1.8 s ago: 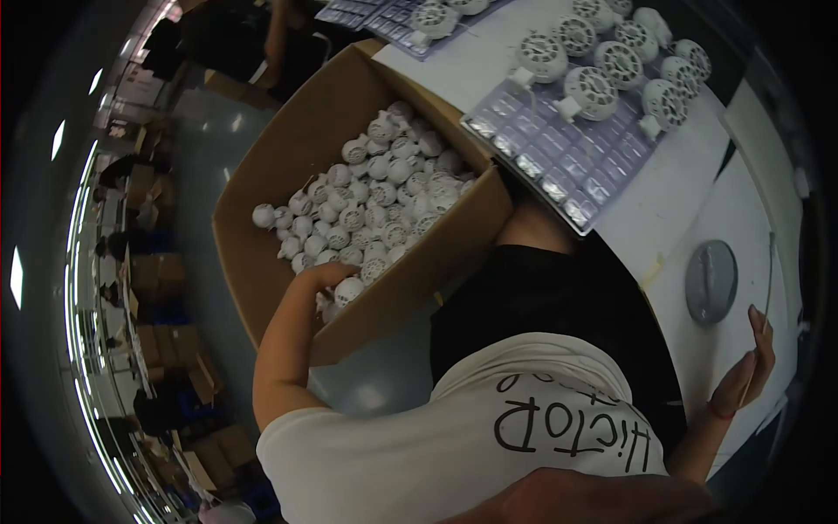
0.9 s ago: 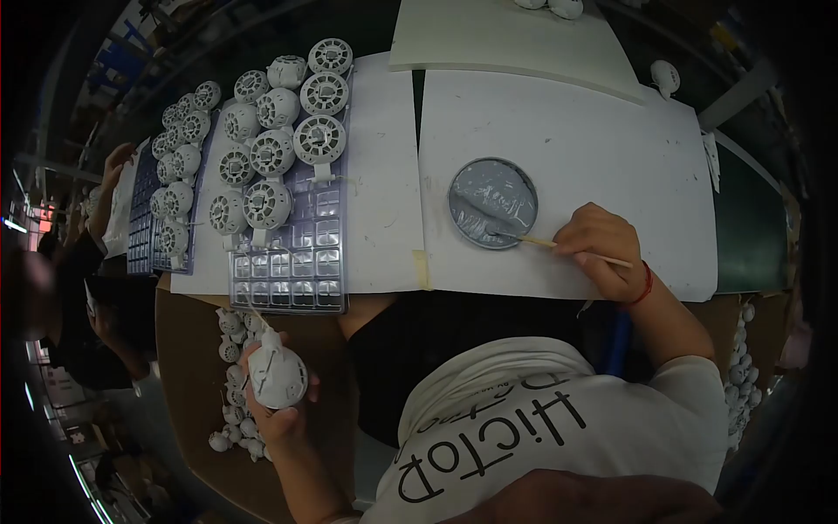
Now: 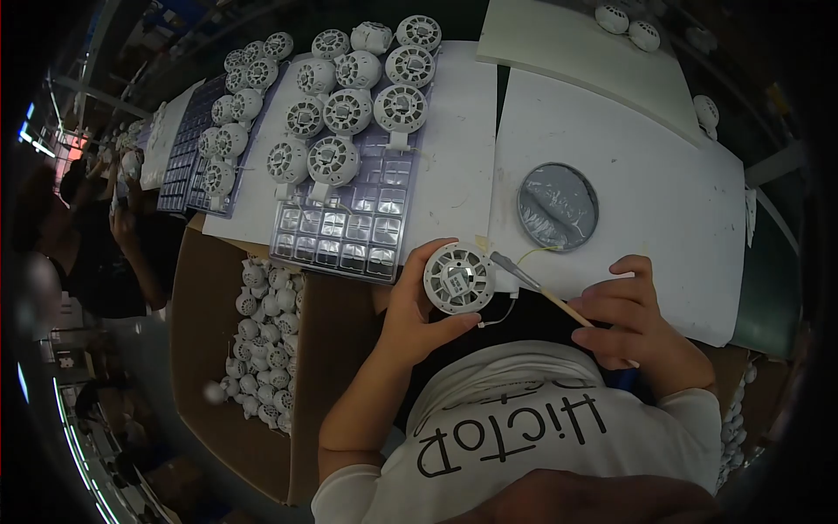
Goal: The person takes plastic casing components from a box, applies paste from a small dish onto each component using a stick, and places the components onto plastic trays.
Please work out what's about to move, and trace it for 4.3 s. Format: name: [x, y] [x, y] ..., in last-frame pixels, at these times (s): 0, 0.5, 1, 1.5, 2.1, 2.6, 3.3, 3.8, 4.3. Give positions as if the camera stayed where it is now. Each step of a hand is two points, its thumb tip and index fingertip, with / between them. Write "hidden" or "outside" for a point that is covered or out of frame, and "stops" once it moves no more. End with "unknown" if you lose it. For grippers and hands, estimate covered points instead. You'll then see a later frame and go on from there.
wooden-handled paste brush: [560, 304] [511, 281] [529, 285] [521, 316] [519, 320] [546, 313] [636, 239] [629, 204] [625, 213]
white round plastic casing: [458, 278] [492, 305] [486, 299] [448, 288] [442, 290] [439, 283] [388, 163] stops
left hand: [476, 320]/[450, 241] [509, 346]/[487, 266] [498, 345]/[480, 258] [465, 332]/[440, 248] [457, 335]/[432, 242] [443, 319]/[425, 248] [392, 184]/[362, 165] [212, 326]/[193, 317] [289, 403]/[276, 395]
right hand: [594, 320]/[581, 327] [518, 321]/[519, 320] [542, 323]/[535, 325] [556, 341]/[530, 346] [564, 351]/[534, 353] [583, 340]/[559, 365] [665, 290]/[642, 287] [672, 245]/[652, 219] [658, 241]/[640, 220]

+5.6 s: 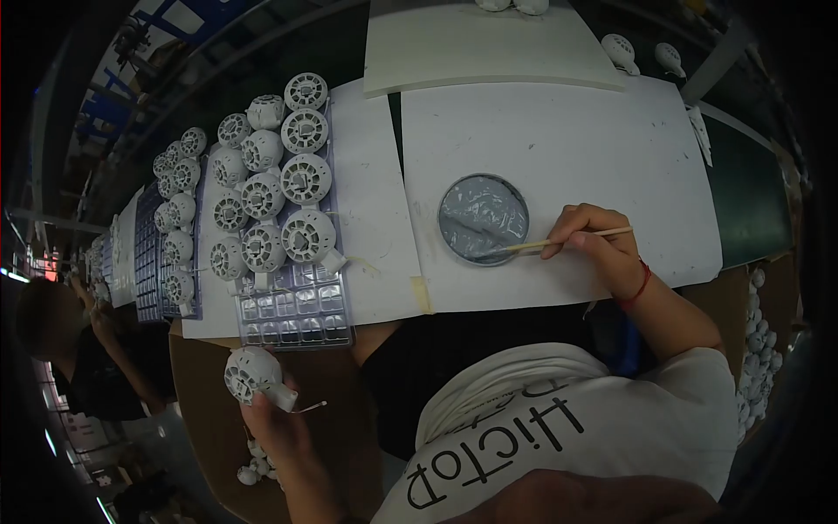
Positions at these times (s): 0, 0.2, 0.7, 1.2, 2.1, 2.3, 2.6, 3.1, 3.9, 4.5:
wooden-handled paste brush: [557, 241] [556, 239] [529, 296] [508, 326] [511, 250] [509, 227] [520, 191] [507, 188] [544, 251] [539, 234]
white round plastic casing: [253, 375] [309, 359] [407, 299] [407, 304] [237, 317] [229, 313] stops
white round plastic casing: hidden hidden hidden hidden hidden hidden hidden hidden [265, 454] [272, 381]
left hand: [252, 394]/[246, 356] [329, 382]/[295, 335] [443, 330]/[392, 266] [447, 336]/[394, 270] [257, 324]/[230, 305] [243, 319]/[219, 310] [219, 352]/[190, 344] [342, 494]/[342, 478] [254, 456]/[260, 444] [240, 408]/[250, 363]
right hand: [574, 242]/[558, 247] [581, 249]/[566, 249] [563, 311]/[552, 321] [545, 328]/[532, 340] [569, 297]/[554, 295] [569, 276]/[549, 270] [591, 228]/[552, 219] [529, 210]/[496, 201] [570, 260]/[556, 262] [563, 220]/[542, 233]

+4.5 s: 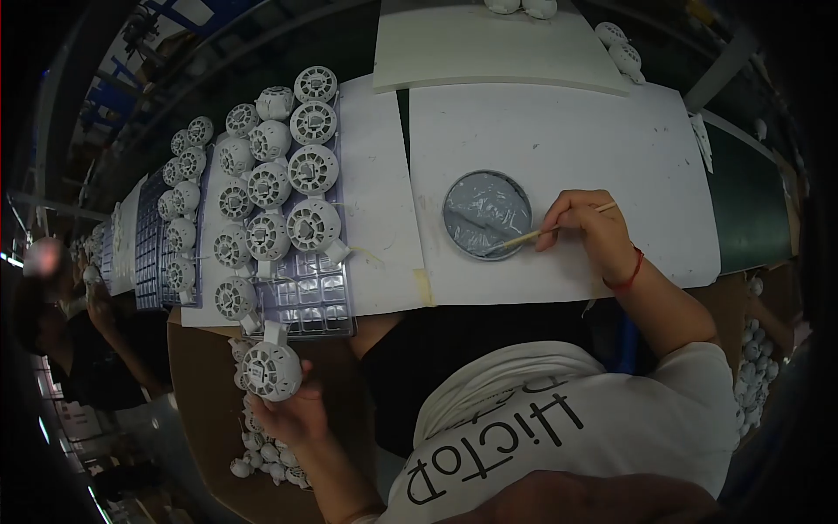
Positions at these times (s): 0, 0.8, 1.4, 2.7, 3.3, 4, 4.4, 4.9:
wooden-handled paste brush: [543, 232] [473, 334] [476, 330] [358, 337] [429, 288] [472, 276] [433, 312] [265, 393]
white round plastic casing: [272, 371] [397, 309] [391, 315] [329, 340] [271, 306] [286, 274] [272, 286] hidden
left hand: [239, 397]/[251, 352] [381, 342]/[380, 282] [383, 351]/[367, 293] [276, 378]/[320, 328] [263, 328]/[266, 300] [270, 318]/[287, 327] [263, 351]/[253, 353] [290, 483]/[270, 475]
right hand: [567, 219]/[546, 230] [512, 345]/[501, 357] [523, 341]/[499, 354] [396, 405]/[379, 403] [457, 359]/[442, 372] [492, 350]/[481, 357] [463, 381]/[452, 381] [344, 419]/[312, 415]

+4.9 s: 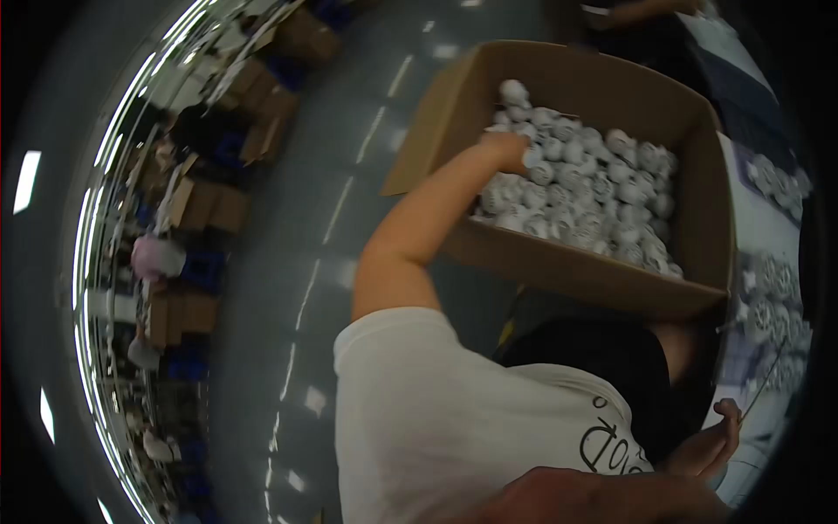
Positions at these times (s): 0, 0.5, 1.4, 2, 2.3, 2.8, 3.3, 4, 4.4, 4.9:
wooden-handled paste brush: [759, 390] [760, 413] hidden [727, 482] [725, 479] hidden [686, 523] [695, 515] [701, 498] [699, 501]
white round plastic casing: hidden hidden [745, 362] [718, 465] [720, 467] [730, 437] [720, 431] [723, 432] [721, 445] [718, 436]
left hand: [523, 176]/[528, 148] [509, 215]/[519, 195] [718, 383]/[784, 314] unknown
right hand: [717, 442]/[728, 410] [737, 374]/[741, 350] [714, 471]/[729, 462] [705, 494]/[711, 496] [706, 497]/[712, 494] unknown

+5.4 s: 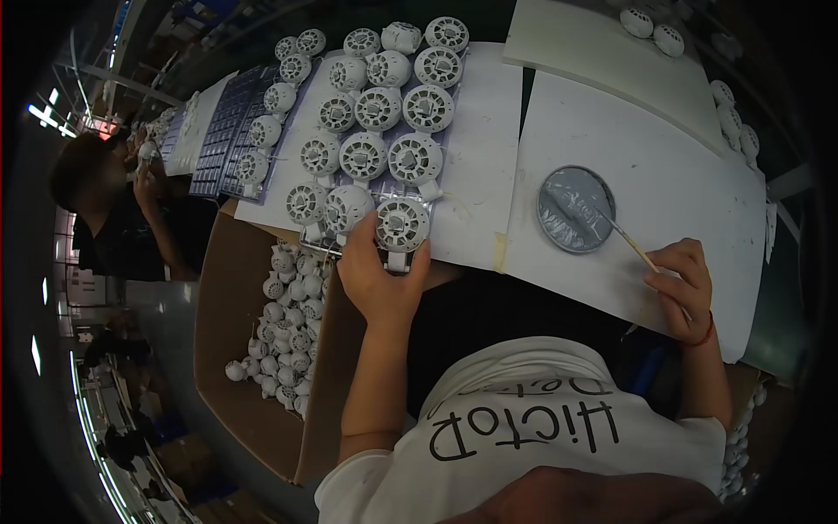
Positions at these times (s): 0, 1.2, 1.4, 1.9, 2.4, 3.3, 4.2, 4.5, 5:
wooden-handled paste brush: [638, 249] [731, 326] stops
white round plastic casing: [415, 159] [415, 159] [415, 159] [413, 162] [409, 165] [406, 168] [411, 169] [421, 169] [392, 186]
white round plastic casing: [306, 203] [306, 203] [306, 203] [302, 204] [299, 205] [295, 215] [300, 217] [317, 214] [278, 248]
white round plastic casing: [348, 210] [348, 210] [348, 210] [345, 210] [343, 214] [338, 219] [344, 220] [356, 219] [319, 246]
white round plastic casing: [401, 224] [403, 218] [403, 218] [399, 220] [393, 223] [396, 225] [397, 226] [400, 225] [367, 246]
clear purple plastic tray: [371, 145] [371, 145] [371, 145] [369, 140] [368, 143] [370, 137] [368, 136] [358, 133] [318, 117]
clear purple plastic tray: [217, 136] [217, 136] [217, 136] [217, 136] [217, 136] [217, 136] [177, 154] [199, 173] [477, 176]
left hand: [424, 245]/[374, 214] [495, 291]/[482, 255] [489, 289]/[479, 257] [539, 308]/[534, 276] [561, 333]/[564, 293] [234, 257]/[224, 248] [139, 265]/[144, 267] [258, 444]/[249, 415] [473, 359]/[476, 341]
right hand: [661, 294]/[651, 282] [469, 106]/[471, 114] [445, 94]/[449, 103] [464, 109]/[458, 117] [467, 123]/[460, 127] [463, 119]/[455, 125] [460, 124]/[455, 125] [450, 129]/[448, 129] [679, 94]/[661, 81]

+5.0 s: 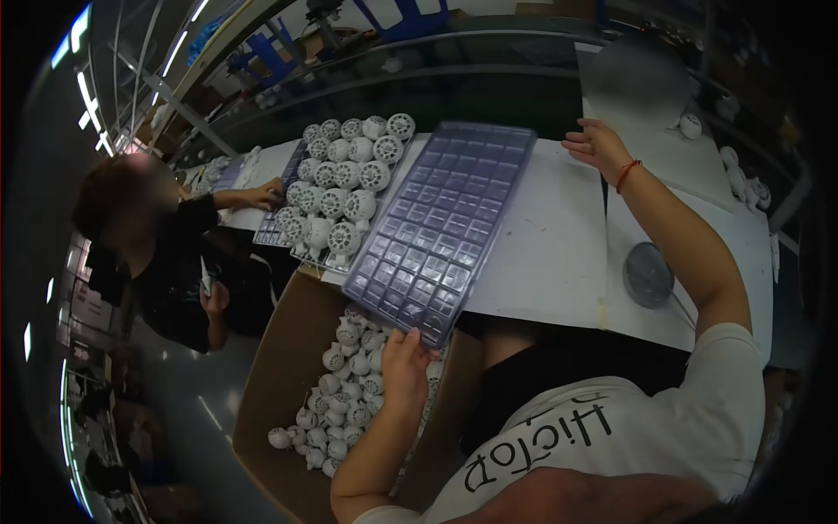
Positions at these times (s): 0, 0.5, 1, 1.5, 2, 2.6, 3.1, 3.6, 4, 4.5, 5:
wooden-handled paste brush: [678, 303] [678, 303] [678, 303] [678, 303] [675, 292] [679, 288] [676, 290] [681, 283] [665, 301] [667, 303] [686, 236]
white round plastic casing: hidden [737, 181] [739, 175] [610, 308] [592, 313] [604, 315] [608, 315] [590, 313] [610, 289] [608, 285] [574, 238]
clear purple plastic tray: [443, 225] [425, 222] [444, 216] [433, 223] stops
left hand: [410, 328]/[416, 320] [391, 320]/[387, 320] [491, 316]/[444, 285] [626, 331]/[602, 284] [606, 325]/[590, 300] [619, 332]/[603, 300] [624, 331]/[605, 298] [609, 337]/[586, 294] [628, 313]/[604, 270] [625, 308]/[602, 267] [595, 258]/[566, 224]
right hand: [580, 127]/[572, 124] [745, 196]/[748, 179] [732, 185]/[741, 158] [689, 344]/[696, 302] [712, 311]/[712, 305] [698, 305]/[690, 302] [691, 290]/[681, 296] [703, 291]/[692, 292] [685, 325]/[684, 325] [692, 322]/[683, 325] [700, 284]/[696, 283]

